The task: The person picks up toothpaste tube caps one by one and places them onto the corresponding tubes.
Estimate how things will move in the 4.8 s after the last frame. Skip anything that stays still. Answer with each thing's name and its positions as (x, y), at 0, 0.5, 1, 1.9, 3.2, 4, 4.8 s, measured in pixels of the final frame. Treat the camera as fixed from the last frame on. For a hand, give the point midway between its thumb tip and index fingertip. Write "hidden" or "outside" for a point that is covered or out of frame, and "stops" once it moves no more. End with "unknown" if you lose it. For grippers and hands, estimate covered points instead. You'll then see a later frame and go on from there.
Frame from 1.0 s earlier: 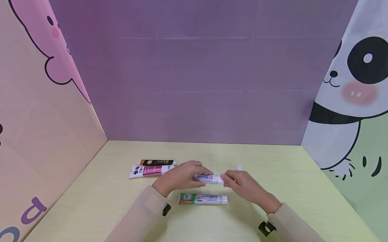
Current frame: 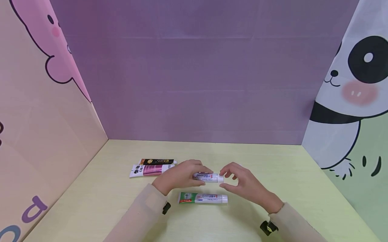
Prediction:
green and white toothpaste tube: (202, 177) (202, 177) (202, 177) (203, 176) (205, 176) (204, 181) (203, 186)
small white toothpaste cap: (221, 178) (222, 178) (221, 178) (221, 177) (228, 176) (225, 182) (223, 187)
left hand: (203, 177) (203, 177) (203, 177) (203, 177) (190, 176) (188, 181) (188, 184)

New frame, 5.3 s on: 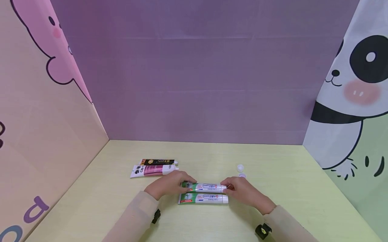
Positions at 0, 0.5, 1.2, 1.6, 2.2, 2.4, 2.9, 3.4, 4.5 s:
pink and white toothpaste tube: (153, 171) (153, 171) (153, 171) (153, 171) (156, 170) (159, 170) (159, 170) (158, 171) (162, 168)
left hand: (188, 185) (188, 185) (184, 178) (174, 170) (166, 168) (164, 169) (160, 170) (160, 171) (165, 169)
right hand: (216, 187) (217, 187) (220, 183) (223, 180) (228, 176) (229, 175) (233, 174) (234, 173) (235, 177)

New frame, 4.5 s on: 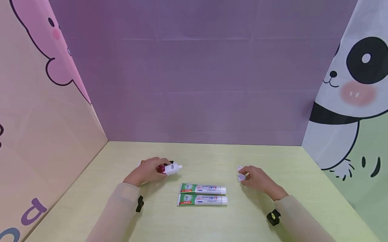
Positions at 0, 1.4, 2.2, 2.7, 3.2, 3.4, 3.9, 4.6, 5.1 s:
pink and white toothpaste tube: (161, 169) (176, 170) (188, 174) (191, 174) (194, 175) stops
wide white toothpaste cap: (241, 177) (241, 177) (234, 175) (228, 175) (225, 176) (223, 177) (221, 178) stops
left hand: (164, 170) (180, 171) (191, 175) (195, 176) (198, 178) stops
right hand: (233, 177) (234, 178) (227, 175) (220, 175) (218, 176) (217, 177) (215, 178) (213, 176) (212, 172)

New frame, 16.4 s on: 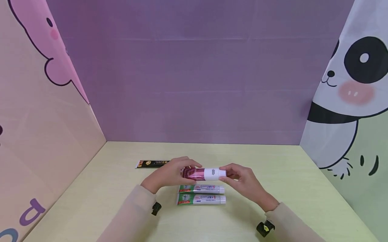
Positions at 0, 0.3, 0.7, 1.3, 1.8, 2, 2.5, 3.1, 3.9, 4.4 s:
left hand: (193, 174) (185, 173) (181, 172) (184, 169) (187, 175) (187, 176) (186, 177) (186, 176) (175, 166) (165, 164)
right hand: (213, 174) (216, 173) (218, 172) (218, 171) (220, 177) (219, 178) (218, 179) (218, 179) (224, 174) (228, 170)

